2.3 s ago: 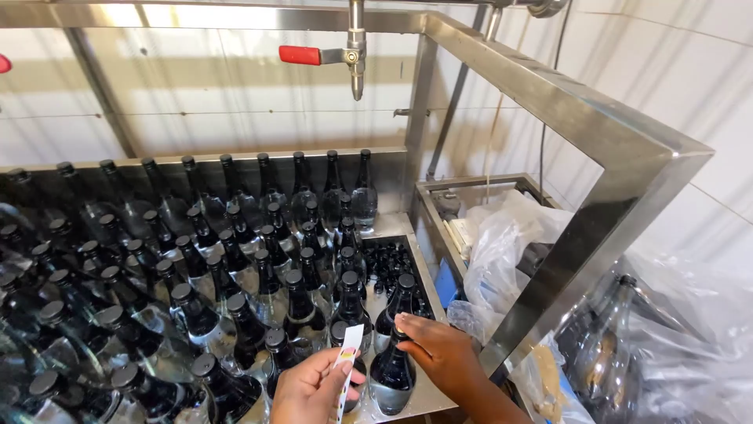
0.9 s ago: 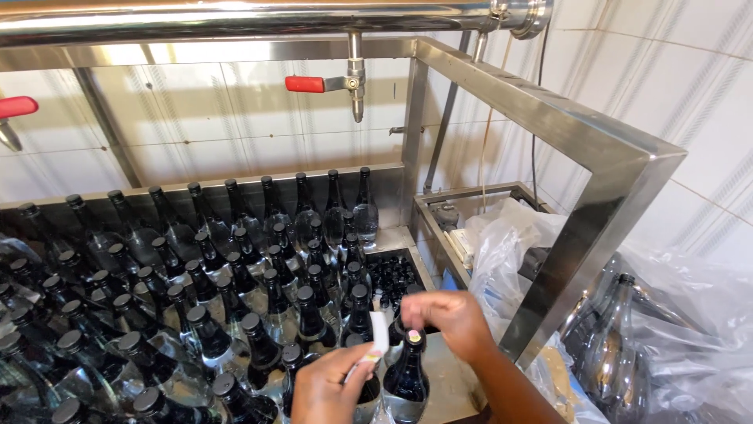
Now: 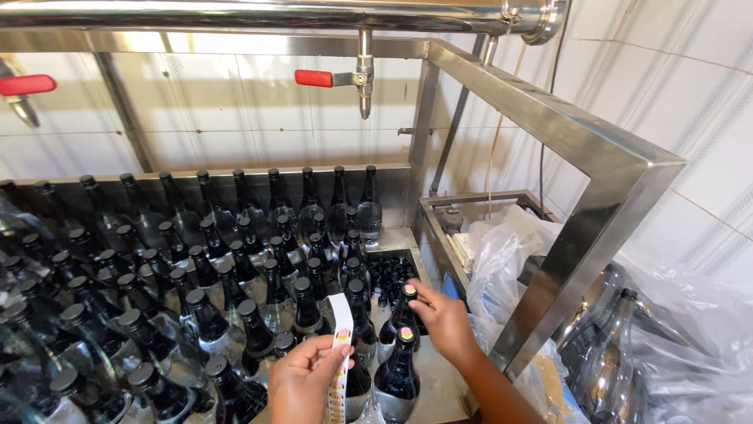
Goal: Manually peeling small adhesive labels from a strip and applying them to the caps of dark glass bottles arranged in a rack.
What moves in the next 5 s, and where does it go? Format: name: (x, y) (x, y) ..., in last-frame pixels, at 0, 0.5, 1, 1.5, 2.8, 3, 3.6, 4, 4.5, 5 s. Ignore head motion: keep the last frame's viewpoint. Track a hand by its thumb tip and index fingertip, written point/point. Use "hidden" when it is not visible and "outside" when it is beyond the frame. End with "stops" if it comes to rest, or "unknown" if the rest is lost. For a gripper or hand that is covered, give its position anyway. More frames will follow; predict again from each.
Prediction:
white strip of round stickers: (341, 353) (367, 367) (352, 401) (331, 383) (313, 374) (314, 378) (330, 384) (313, 366) (311, 364) (310, 350)
left hand: (347, 349)/(347, 342) (366, 370)/(365, 371) (360, 384)/(351, 389) (343, 375)/(337, 375) (318, 357)/(316, 365) (321, 356)/(321, 354) (340, 366)/(346, 355) (317, 356)/(323, 334) (310, 356)/(317, 334) (311, 330)/(317, 321)
right hand: (413, 302)/(412, 278) (363, 379)/(355, 360) (354, 380)/(343, 383) (351, 355)/(338, 357) (360, 356)/(342, 330) (359, 356)/(343, 332) (331, 349)/(329, 347) (355, 280)/(353, 276) (369, 296)/(353, 280) (356, 291)/(354, 261)

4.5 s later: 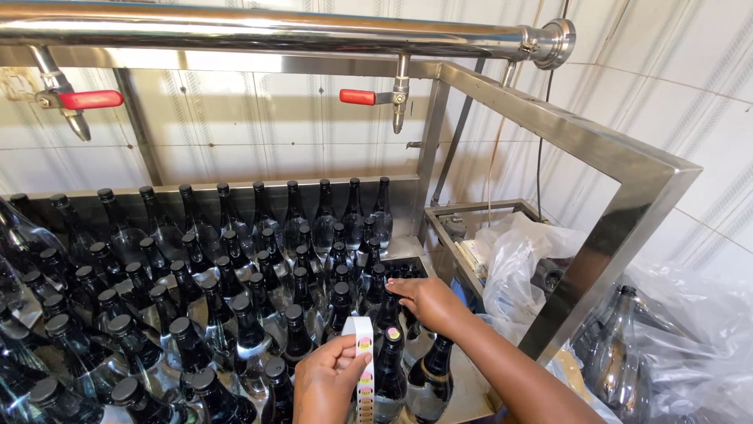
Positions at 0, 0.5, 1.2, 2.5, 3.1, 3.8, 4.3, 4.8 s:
white strip of round stickers: (365, 365) (364, 351) (356, 313) (356, 295) (366, 307) (340, 304) (342, 306) (338, 298)
left hand: (364, 357)/(366, 337) (364, 332)/(367, 323) (349, 314)/(364, 308) (354, 276)/(360, 276) (368, 276)/(370, 269) (338, 291)/(330, 282) (340, 291)/(339, 285) (332, 278)/(336, 293)
right hand: (401, 300)/(386, 286) (398, 294)/(392, 266) (371, 297)/(367, 302) (384, 272)/(375, 261) (366, 269)/(356, 259) (374, 242)/(365, 230) (371, 251)/(365, 240) (386, 205)/(381, 195)

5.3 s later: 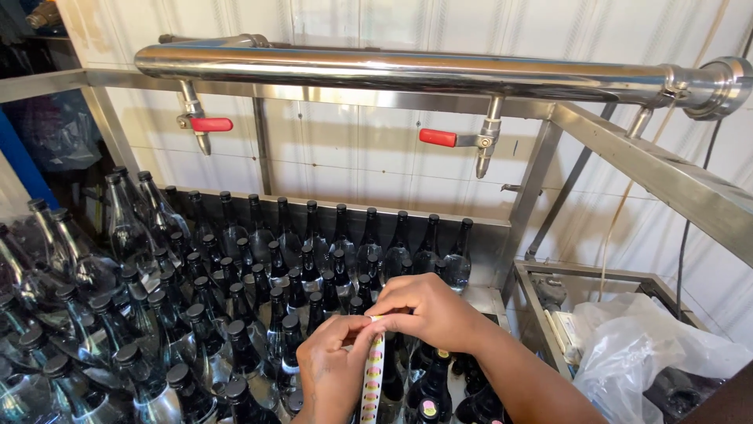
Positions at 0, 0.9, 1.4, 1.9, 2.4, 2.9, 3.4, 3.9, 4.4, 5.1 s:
white strip of round stickers: (374, 371) (363, 358) (363, 362) (352, 368) (350, 366) (356, 357) (355, 352) (351, 352) (350, 361) (343, 360)
left hand: (379, 325)/(376, 325) (359, 334)/(366, 335) (357, 330)/(362, 333) (338, 313)/(346, 325) (343, 333)/(344, 317) (353, 353)/(355, 344) (356, 358)/(356, 348) (351, 356)/(352, 347) (330, 341)/(337, 343) (344, 363)/(343, 349)
right hand: (372, 321)/(364, 322) (443, 271)/(433, 258) (453, 277)/(439, 261) (345, 340)/(337, 310) (351, 301)/(336, 307) (468, 221)/(467, 214) (479, 231)/(467, 215) (480, 238)/(466, 218) (343, 355)/(328, 328) (371, 232)/(366, 233)

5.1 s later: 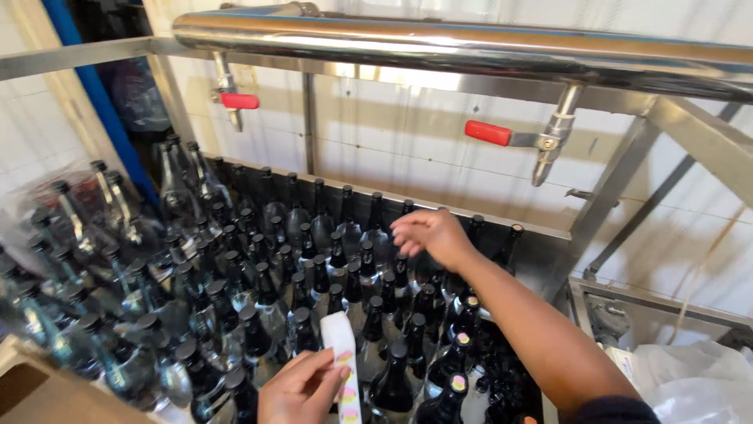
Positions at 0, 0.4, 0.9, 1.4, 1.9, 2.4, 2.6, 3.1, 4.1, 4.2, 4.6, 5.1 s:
white strip of round stickers: (345, 365) (342, 366) (342, 373) (309, 379) (206, 386) (201, 305) (222, 307) (258, 290) (252, 295) (258, 291) (255, 302) (254, 306)
left hand: (345, 368)/(347, 352) (349, 381)/(345, 363) (348, 385)/(344, 363) (297, 360)/(292, 354) (241, 358)/(243, 334) (215, 320)/(228, 313) (226, 306)/(245, 286) (265, 309)/(271, 301) (262, 302)/(257, 286) (267, 302)/(261, 278) (264, 306)/(269, 297) (258, 320)/(257, 308)
right hand: (396, 230)/(392, 229) (491, 226)/(479, 214) (498, 236)/(474, 214) (369, 237)/(363, 225) (202, 355)/(197, 339) (191, 309)/(177, 296) (227, 290)/(220, 283) (463, 216)/(448, 198) (403, 195)/(401, 185) (324, 214)/(323, 212) (246, 295)/(237, 292) (400, 196)/(388, 192)

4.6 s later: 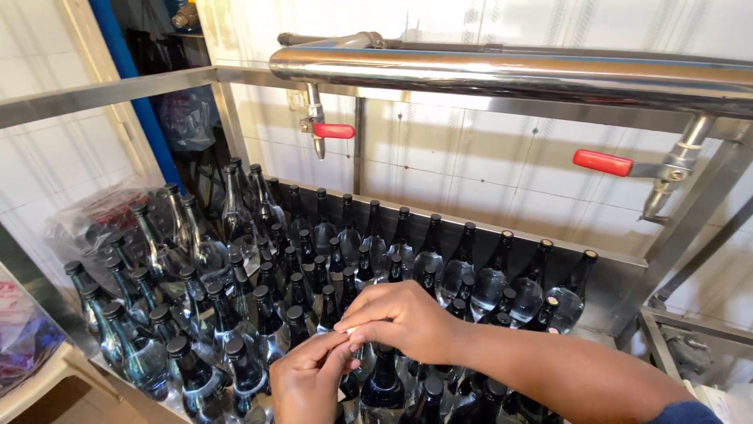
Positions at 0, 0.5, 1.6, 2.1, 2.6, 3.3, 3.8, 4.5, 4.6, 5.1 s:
white strip of round stickers: (349, 339) (334, 340) (338, 340) (366, 354) (395, 358) (364, 342) (360, 346) (412, 347) (418, 348) (407, 362)
left hand: (352, 342)/(356, 332) (341, 354)/(337, 342) (346, 351)/(347, 355) (368, 341)/(370, 337) (382, 347)/(388, 324) (363, 342)/(369, 340) (361, 346)/(368, 339) (408, 357)/(416, 347) (407, 357)/(418, 345) (413, 347)/(421, 353)
right hand: (350, 334)/(338, 330) (460, 221)/(447, 217) (493, 240)/(481, 240) (361, 359)/(352, 334) (420, 292)/(408, 301) (496, 292)/(460, 269) (487, 292)/(471, 270) (414, 344)/(404, 344) (426, 334)/(415, 337) (546, 317)/(507, 282)

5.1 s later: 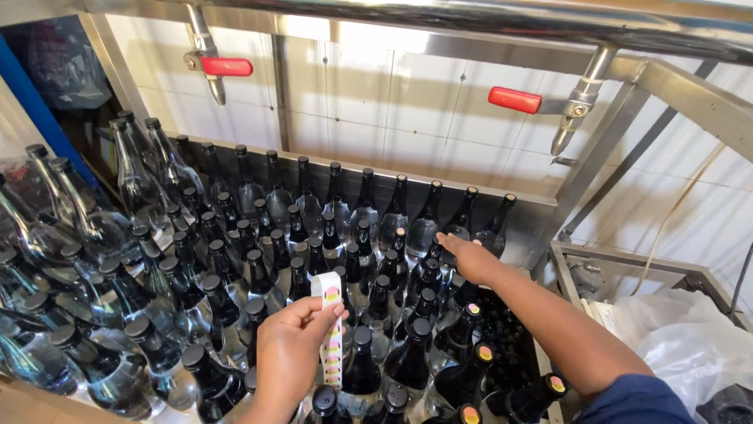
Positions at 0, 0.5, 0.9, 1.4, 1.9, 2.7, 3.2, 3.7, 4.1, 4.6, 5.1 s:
white strip of round stickers: (332, 324) (342, 326) (339, 312) (366, 300) (373, 298) (362, 329) (355, 331) (372, 321) (351, 306) (347, 308) (338, 314)
left hand: (337, 309)/(346, 313) (346, 305)/(355, 312) (349, 294)/(346, 315) (366, 304)/(367, 297) (369, 306)/(372, 302) (364, 291)/(366, 309) (358, 291)/(368, 299) (374, 308)/(379, 295) (349, 299)/(355, 290) (348, 301)/(350, 290) (343, 294)/(346, 298)
right hand: (472, 264)/(437, 234) (471, 266)/(433, 235) (388, 242)/(388, 247) (374, 291)/(358, 294) (384, 279)/(377, 291) (431, 270)/(387, 249) (379, 272)/(372, 243) (384, 300)/(365, 305) (389, 259)/(381, 258) (424, 293)/(377, 276) (375, 276)/(370, 255)

